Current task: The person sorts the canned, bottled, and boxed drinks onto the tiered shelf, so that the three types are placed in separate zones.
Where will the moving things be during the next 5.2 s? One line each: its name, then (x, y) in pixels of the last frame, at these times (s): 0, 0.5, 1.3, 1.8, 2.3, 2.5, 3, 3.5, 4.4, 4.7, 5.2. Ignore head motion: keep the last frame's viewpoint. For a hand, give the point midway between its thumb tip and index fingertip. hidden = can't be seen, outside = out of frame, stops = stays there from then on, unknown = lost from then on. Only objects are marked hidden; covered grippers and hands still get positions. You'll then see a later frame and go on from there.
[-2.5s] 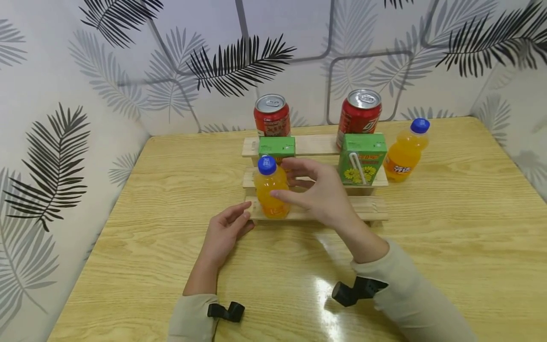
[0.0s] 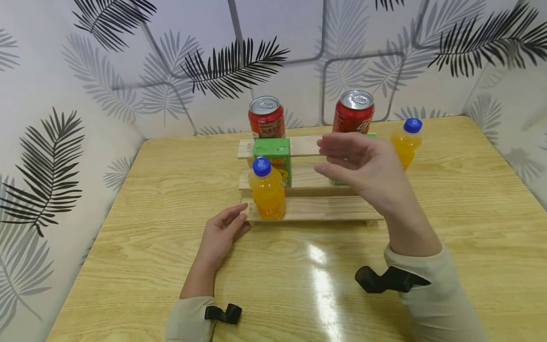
right hand: (317, 155) (330, 152) (365, 132) (382, 125) (386, 125) (388, 124) (391, 124) (395, 128) (398, 138) (402, 138) (403, 135)

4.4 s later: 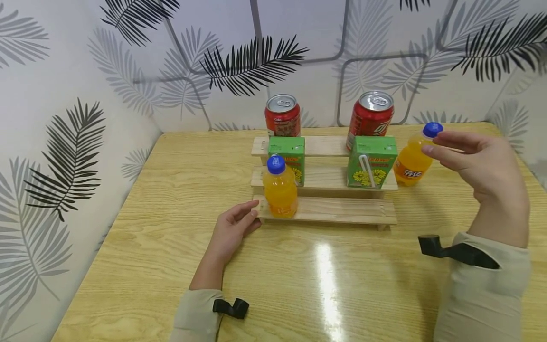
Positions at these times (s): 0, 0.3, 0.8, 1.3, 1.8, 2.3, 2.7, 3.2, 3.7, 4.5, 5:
orange soda bottle with blue cap: (416, 158) (416, 158) (416, 158) (416, 158) (416, 157) (417, 157) (417, 156) (418, 157) (420, 153) (428, 146) (433, 144)
right hand: (416, 142) (420, 142) (422, 139) (416, 140) (410, 142) (407, 144) (405, 146) (404, 147) (405, 143) (413, 137) (415, 135)

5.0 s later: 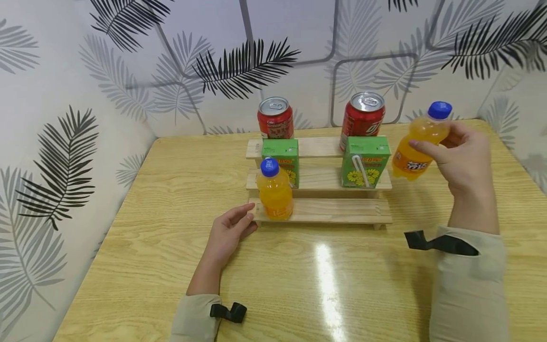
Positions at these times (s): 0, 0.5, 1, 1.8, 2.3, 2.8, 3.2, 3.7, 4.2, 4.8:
orange soda bottle with blue cap: (421, 144) (425, 144) (425, 146) (419, 158) (416, 167) (413, 175) (404, 182) (388, 186) (371, 188) (364, 191)
right hand: (408, 134) (413, 131) (416, 132) (409, 145) (404, 154) (399, 161) (390, 170) (377, 175) (362, 180) (358, 179)

